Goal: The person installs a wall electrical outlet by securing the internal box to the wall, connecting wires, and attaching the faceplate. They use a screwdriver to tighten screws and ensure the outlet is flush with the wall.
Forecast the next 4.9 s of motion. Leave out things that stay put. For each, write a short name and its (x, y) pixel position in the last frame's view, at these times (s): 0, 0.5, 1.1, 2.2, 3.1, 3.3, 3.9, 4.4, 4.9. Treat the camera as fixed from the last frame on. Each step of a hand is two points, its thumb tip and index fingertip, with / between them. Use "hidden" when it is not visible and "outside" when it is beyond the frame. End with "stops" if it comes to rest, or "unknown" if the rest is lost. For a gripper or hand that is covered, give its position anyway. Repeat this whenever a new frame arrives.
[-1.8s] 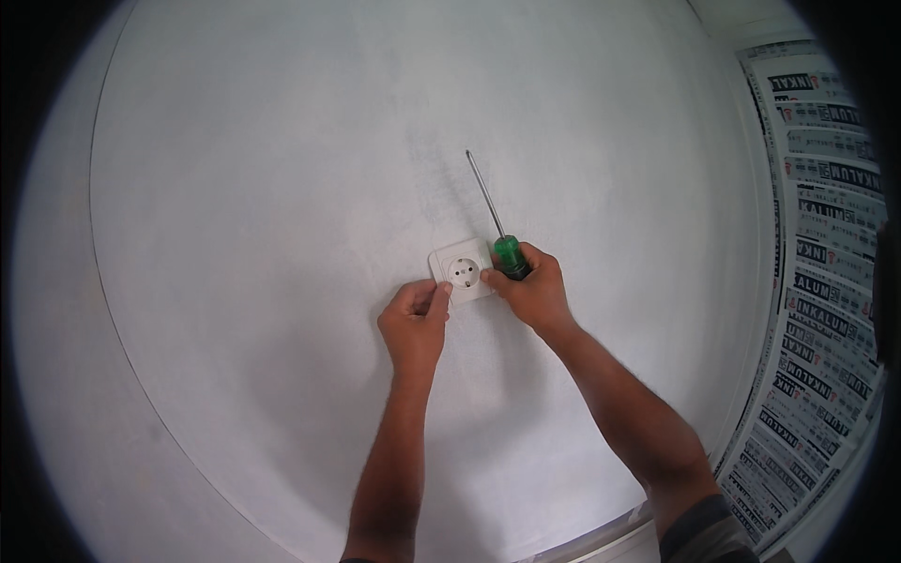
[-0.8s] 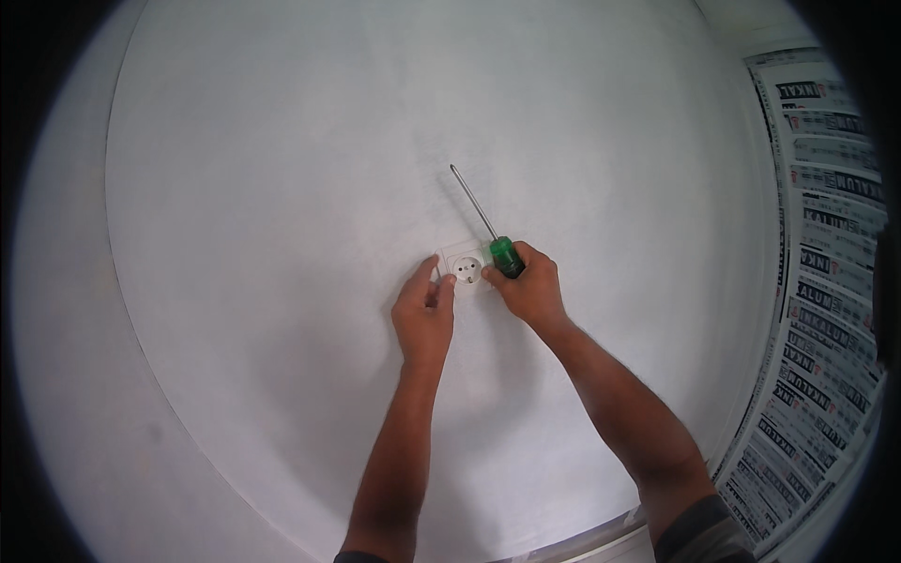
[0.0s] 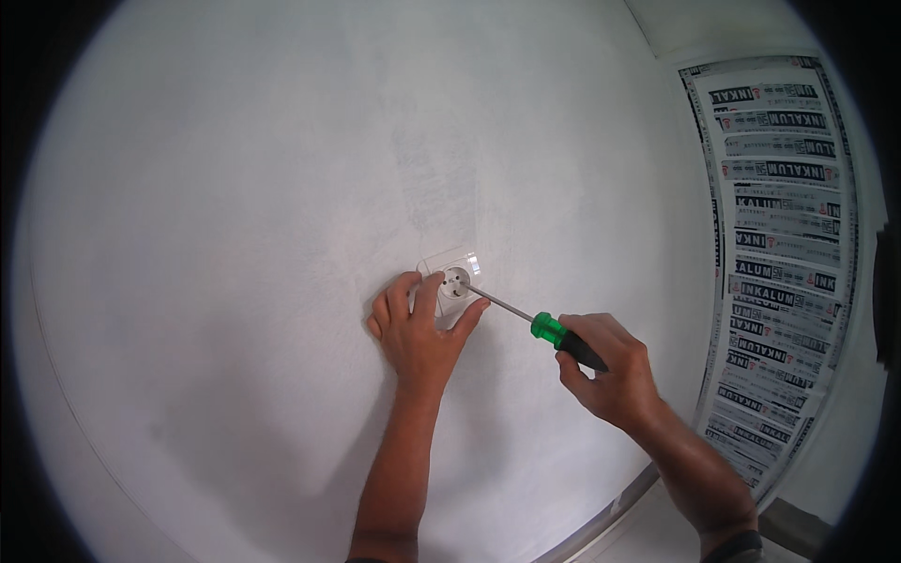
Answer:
green and black handled screwdriver: (536, 322) (526, 324) (519, 321) (511, 308) (500, 290) stops
left hand: (476, 306)/(441, 280) (477, 305)/(440, 278) (475, 304)/(441, 280) (467, 296)/(441, 276) (454, 300)/(435, 272) stops
right hand: (564, 356)/(565, 321) (553, 360)/(551, 323) (554, 357)/(536, 326) (542, 337)/(541, 311) (536, 312)/(526, 285) (520, 307)/(521, 281) (525, 306)/(527, 275) (532, 309)/(530, 278) (519, 315)/(512, 276)

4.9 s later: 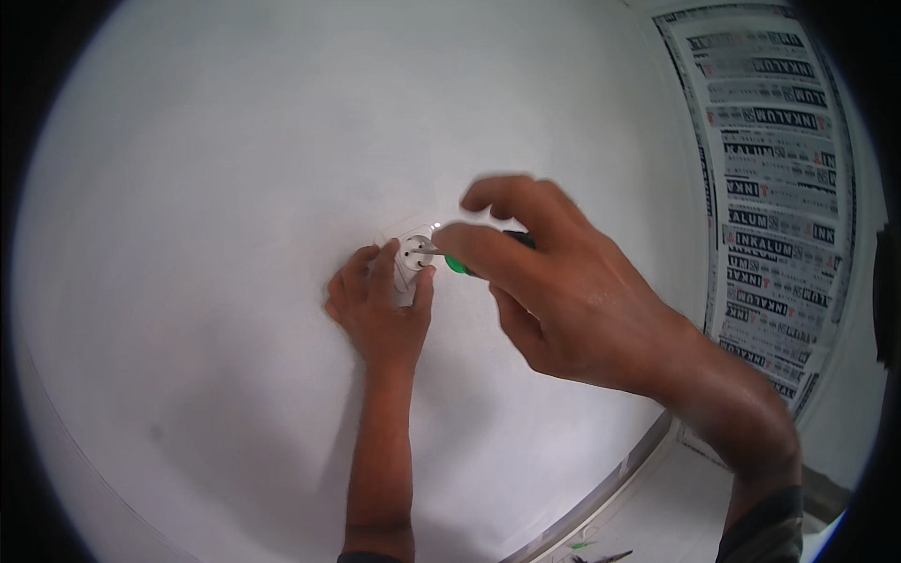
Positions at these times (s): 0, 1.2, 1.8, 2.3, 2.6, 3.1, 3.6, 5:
green and black handled screwdriver: (453, 262) (456, 258) (467, 247) (468, 247) (468, 254) (462, 261) (455, 264) (466, 269)
right hand: (479, 286)/(461, 242) (501, 290)/(489, 255) (498, 293)/(480, 254) (507, 271)/(490, 233) (515, 279)/(494, 243) (496, 278)/(481, 240) (519, 296)/(487, 258) (519, 302)/(513, 280)

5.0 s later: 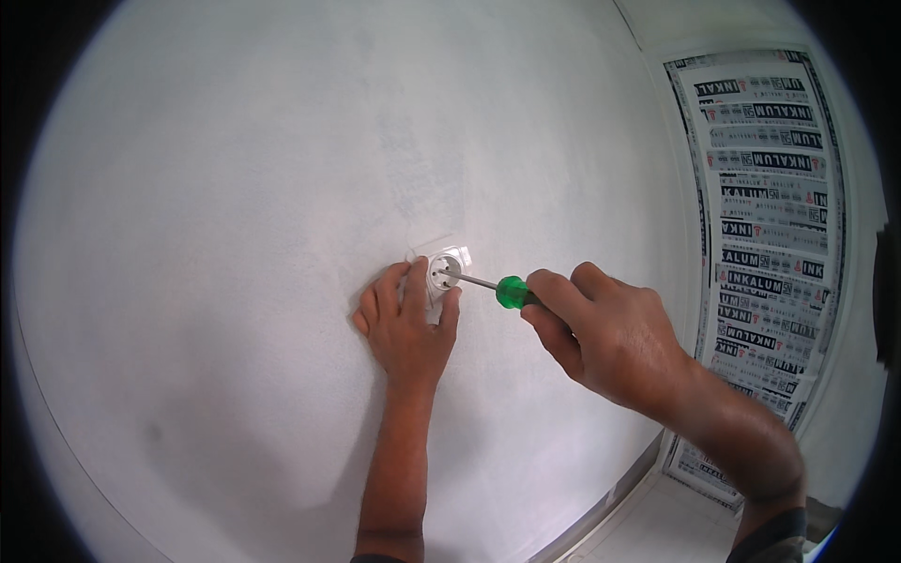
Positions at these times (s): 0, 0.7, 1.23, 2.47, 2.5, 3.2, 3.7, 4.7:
left hand: (453, 293)/(424, 264) (463, 316)/(459, 296) (506, 289)/(536, 267) (489, 303)/(522, 287) (487, 304)/(518, 285) (474, 307)/(488, 297) (418, 315)/(394, 279) (513, 311)/(525, 264)
right hand: (550, 323)/(547, 303) (534, 312)/(550, 298) (566, 331)/(560, 289) (531, 332)/(532, 296) (530, 330)/(533, 294) (530, 334)/(516, 296) (527, 317)/(522, 284) (541, 328)/(549, 288)

